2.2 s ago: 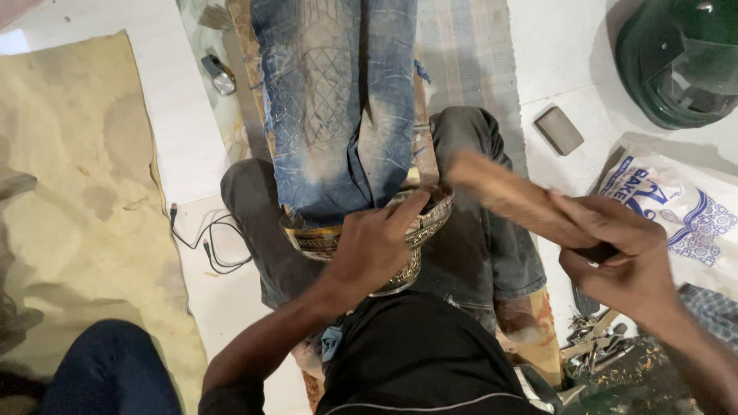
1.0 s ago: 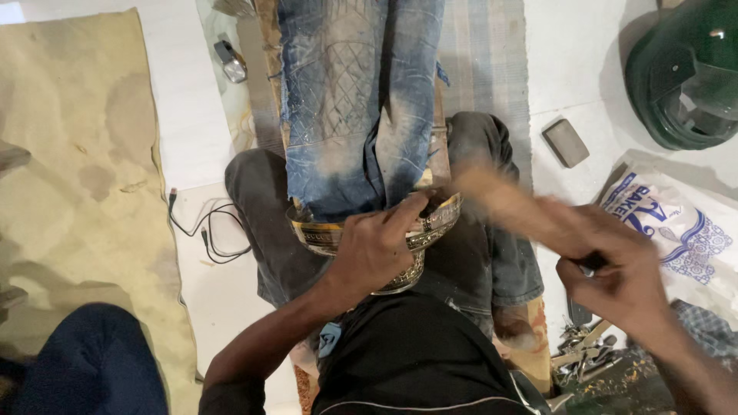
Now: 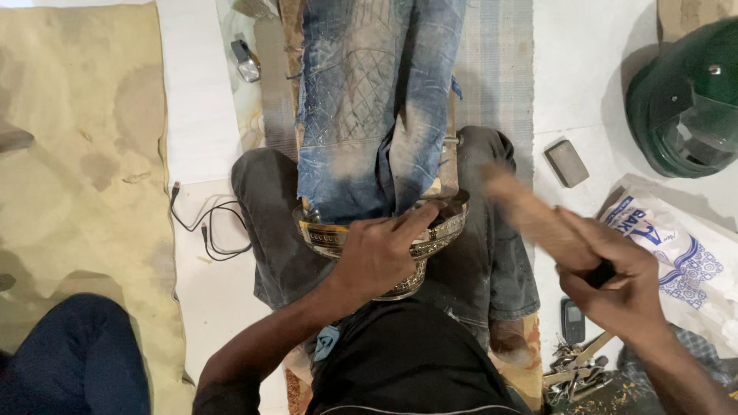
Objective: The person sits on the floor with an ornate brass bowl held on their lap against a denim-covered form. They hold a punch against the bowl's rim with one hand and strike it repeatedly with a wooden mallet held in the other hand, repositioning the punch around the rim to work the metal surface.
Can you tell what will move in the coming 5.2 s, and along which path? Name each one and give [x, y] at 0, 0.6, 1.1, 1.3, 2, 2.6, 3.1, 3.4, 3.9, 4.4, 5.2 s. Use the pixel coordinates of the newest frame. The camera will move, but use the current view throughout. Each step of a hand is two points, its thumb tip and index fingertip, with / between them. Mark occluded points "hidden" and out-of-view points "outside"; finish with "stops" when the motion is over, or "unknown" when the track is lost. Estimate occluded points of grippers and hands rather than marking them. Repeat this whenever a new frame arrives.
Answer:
wooden mallet stick: [551, 231] [543, 233] [556, 231] [546, 231] [550, 224] [539, 236] [534, 234] [523, 233] [549, 221] [500, 231] [537, 243]
small dark metal punch: [443, 214] [445, 214] [441, 216] [444, 215] [439, 210] [438, 211] [436, 212] [428, 213] [389, 197] [428, 221] [428, 212]
left hand: [406, 239]/[431, 203] [404, 240]/[436, 206] [405, 238]/[435, 203] [402, 241]/[436, 207] [411, 238]/[435, 199] [400, 233]/[432, 199] [390, 231]/[432, 200] [391, 233]/[431, 201] [395, 221]/[400, 190] [402, 239]/[420, 209] [390, 233]/[421, 206]
right hand: [569, 278]/[558, 215] [562, 276]/[561, 210] [556, 277]/[554, 217] [548, 272]/[552, 213] [548, 268]/[551, 214] [548, 272]/[543, 214] [547, 268]/[543, 212] [546, 272]/[543, 215] [526, 267]/[538, 215] [500, 273]/[511, 220] [550, 283]/[548, 223]

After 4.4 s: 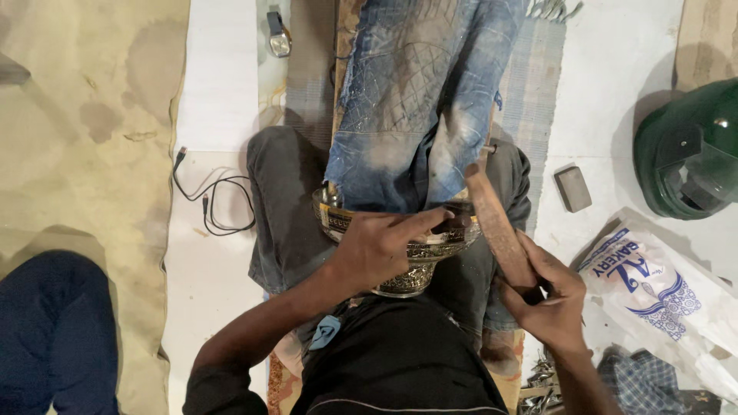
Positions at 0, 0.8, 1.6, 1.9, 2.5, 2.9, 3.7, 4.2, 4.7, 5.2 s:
wooden mallet stick: [507, 244] [548, 260] [539, 253] [533, 255] [541, 254] [517, 252] [542, 246] [538, 251] [518, 249] [510, 241]
small dark metal punch: [447, 224] [446, 215] [445, 216] [437, 220] [433, 222] [428, 219] [429, 222] [426, 219] [424, 218] [419, 218]
left hand: [417, 238]/[442, 211] [403, 231]/[441, 208] [399, 231]/[439, 205] [396, 229]/[437, 203] [400, 223]/[435, 204] [393, 220]/[433, 205] [390, 220]/[431, 212] stops
right hand: [501, 285]/[521, 234] [553, 300]/[564, 241] [550, 296]/[551, 240] [541, 294]/[545, 242] [538, 294]/[541, 240] [532, 294]/[545, 235] [531, 292]/[538, 237] [539, 285]/[539, 235] [532, 284]/[529, 234] [536, 285]/[530, 229]

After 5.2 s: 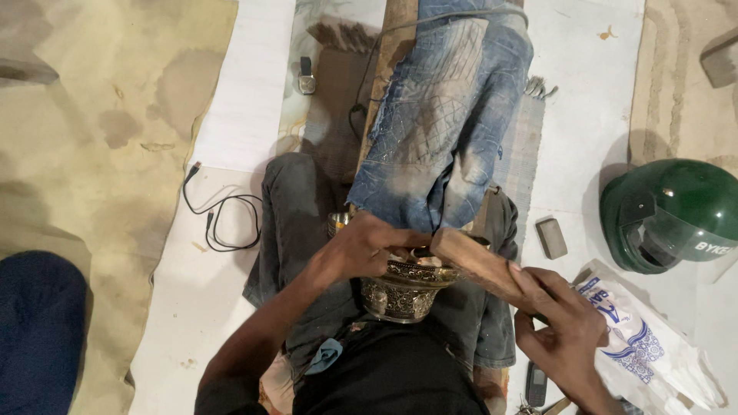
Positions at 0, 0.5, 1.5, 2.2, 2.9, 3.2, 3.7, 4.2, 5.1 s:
wooden mallet stick: [503, 277] [503, 275] [522, 278] [518, 276] [509, 273] [511, 275] [503, 274] [507, 270] [504, 261]
small dark metal punch: [421, 249] [415, 246] [415, 244] [412, 244] [402, 243] [400, 243] [397, 243] [395, 243] [393, 237]
left hand: [390, 246]/[431, 240] [387, 241]/[428, 236] [388, 247]/[421, 234] [387, 242]/[416, 231] [378, 246]/[410, 233] [378, 242]/[406, 233] [379, 236]/[405, 233] [376, 236]/[401, 230] [376, 233]/[401, 226]
right hand: [525, 320]/[522, 266] [527, 313]/[528, 256] [530, 311]/[519, 259] [526, 312]/[519, 256] [520, 312]/[509, 256] [526, 304]/[508, 254] [524, 308]/[500, 255] [519, 304]/[497, 246] [519, 289]/[488, 234]

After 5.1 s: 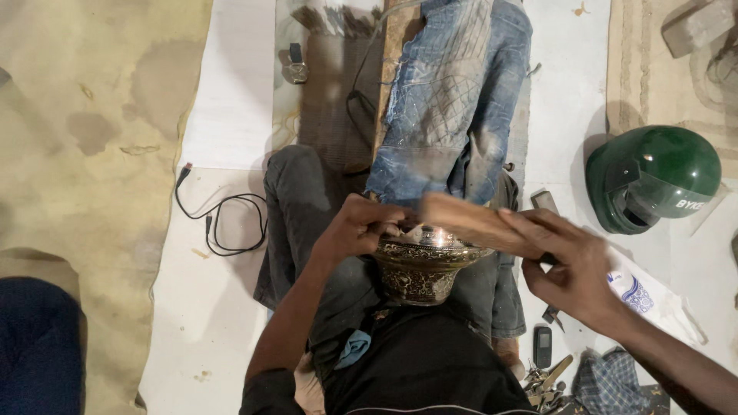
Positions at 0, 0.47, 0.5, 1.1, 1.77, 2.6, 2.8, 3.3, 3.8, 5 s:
wooden mallet stick: [519, 235] [518, 236] [520, 233] [515, 227] [519, 222] [521, 214] [568, 182] [515, 267] [496, 271] [550, 263]
small dark metal punch: [405, 222] [395, 224] [396, 223] [395, 220] [388, 221] [361, 201] [326, 191] [495, 201] [489, 219] [482, 221]
left hand: [386, 221]/[412, 211] [381, 222]/[410, 212] [381, 223]/[410, 211] [375, 225]/[407, 205] [369, 222]/[404, 204] [369, 206]/[376, 186] [344, 199]/[336, 175] [475, 222]/[491, 192] [450, 235]/[489, 205] [464, 243]/[484, 211]
right hand: [533, 260]/[504, 211] [531, 259]/[501, 209] [531, 257]/[501, 209] [533, 249]/[496, 207] [527, 245]/[488, 198] [531, 238]/[498, 196] [527, 216]/[536, 188] [488, 288]/[509, 252] [489, 297]/[505, 260] [544, 304]/[562, 246]

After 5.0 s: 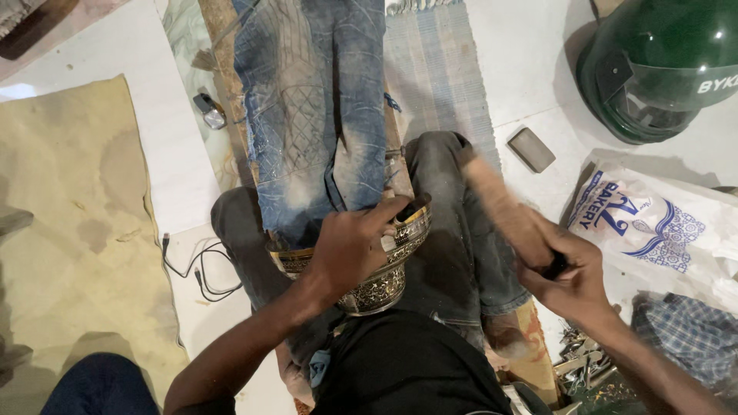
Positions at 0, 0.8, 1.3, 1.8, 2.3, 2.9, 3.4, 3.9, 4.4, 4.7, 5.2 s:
wooden mallet stick: [519, 225] [502, 224] [517, 210] [516, 211] [515, 218] [513, 220] [518, 207] [518, 210] [500, 219] [513, 217] [508, 214]
left hand: [400, 238]/[407, 200] [382, 238]/[405, 196] [380, 229]/[406, 196] [381, 234]/[408, 198] [380, 232]/[406, 196] [379, 236]/[404, 197] stops
right hand: [525, 272]/[524, 203] [529, 265]/[511, 208] [520, 255]/[520, 196] [519, 256]/[517, 200] [526, 256]/[521, 201] [524, 264]/[520, 202] [517, 251]/[521, 194] [519, 252]/[517, 202] [526, 259]/[508, 204] [522, 256]/[519, 203] [510, 257]/[511, 198]

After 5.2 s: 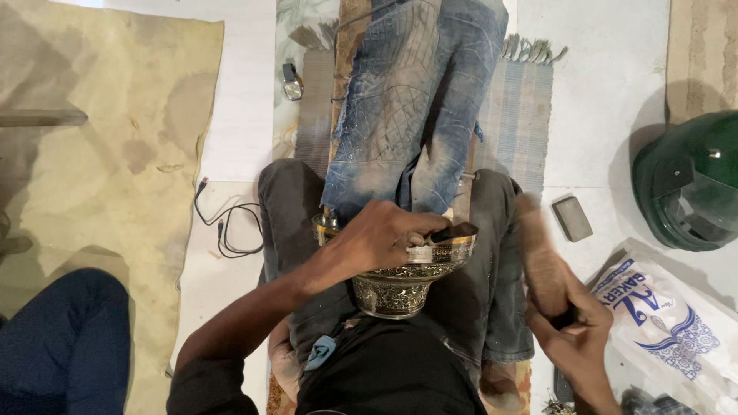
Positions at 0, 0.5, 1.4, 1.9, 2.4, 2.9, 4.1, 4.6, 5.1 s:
wooden mallet stick: [544, 267] [520, 268] [516, 264] [516, 263] [522, 266] [530, 265] [524, 261] [523, 261] [521, 255]
small dark metal punch: [450, 233] [438, 234] [429, 232] [428, 235] [428, 232] [435, 232] [412, 231] [420, 230] [420, 230]
left hand: [410, 246]/[445, 223] [395, 241]/[434, 224] [399, 236]/[434, 219] [397, 243]/[434, 225] [393, 240]/[426, 223] [387, 242]/[429, 222] [378, 242]/[413, 218] [376, 238]/[416, 220] [383, 236]/[422, 219]
right hand: [533, 309]/[553, 254] [530, 312]/[532, 252] [539, 307]/[535, 250] [542, 307]/[537, 252] [543, 308]/[535, 250] [537, 307]/[543, 246] [522, 300]/[536, 238] [526, 299]/[529, 234] [534, 290]/[535, 235]

